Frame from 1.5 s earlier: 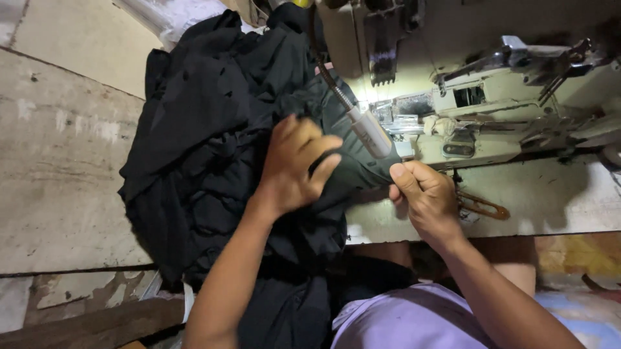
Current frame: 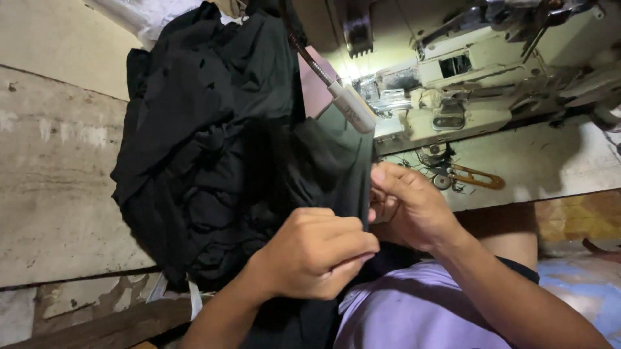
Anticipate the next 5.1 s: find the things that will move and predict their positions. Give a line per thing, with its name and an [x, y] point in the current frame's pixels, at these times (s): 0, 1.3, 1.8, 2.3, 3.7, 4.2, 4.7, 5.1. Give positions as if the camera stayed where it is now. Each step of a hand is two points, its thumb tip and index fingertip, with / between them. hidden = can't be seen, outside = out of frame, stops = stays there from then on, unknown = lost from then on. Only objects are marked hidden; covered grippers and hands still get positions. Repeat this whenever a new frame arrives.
black fabric garment: [330, 179] [347, 179] [340, 177] [309, 194] [357, 188] stops
left hand: [370, 249]/[371, 251] [364, 154]/[369, 134] [334, 168]/[328, 162] [275, 217]/[272, 217] [355, 154]/[357, 135] [358, 155]/[371, 134] [349, 160]/[371, 138] [352, 162]/[378, 138]
right hand: [374, 173]/[378, 192] [399, 174]/[389, 180] [384, 150]/[378, 162] [333, 213]/[324, 205] [385, 168]/[377, 159] [391, 168]/[385, 160] [392, 170]/[381, 166] [383, 177]/[371, 180]

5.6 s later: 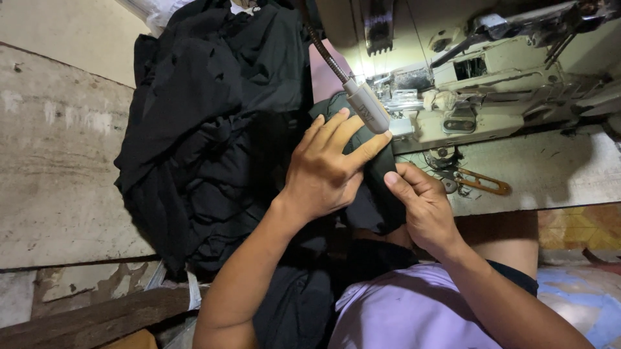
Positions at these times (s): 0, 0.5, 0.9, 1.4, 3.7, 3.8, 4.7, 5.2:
black fabric garment: [366, 184] [366, 184] [366, 183] [367, 184] [366, 175] [366, 175] [366, 162] [364, 170]
left hand: [358, 159]/[387, 135] [359, 158]/[388, 134] [358, 159]/[387, 134] [358, 159]/[387, 135] [355, 152]/[374, 132] [355, 151]/[374, 133] [352, 139]/[363, 134] [352, 150]/[360, 136]
right hand: [393, 174]/[380, 179] [391, 173]/[380, 181] [390, 171]/[381, 180] [391, 172]/[384, 184] [556, 70]/[544, 80] [557, 75]/[546, 84] unknown

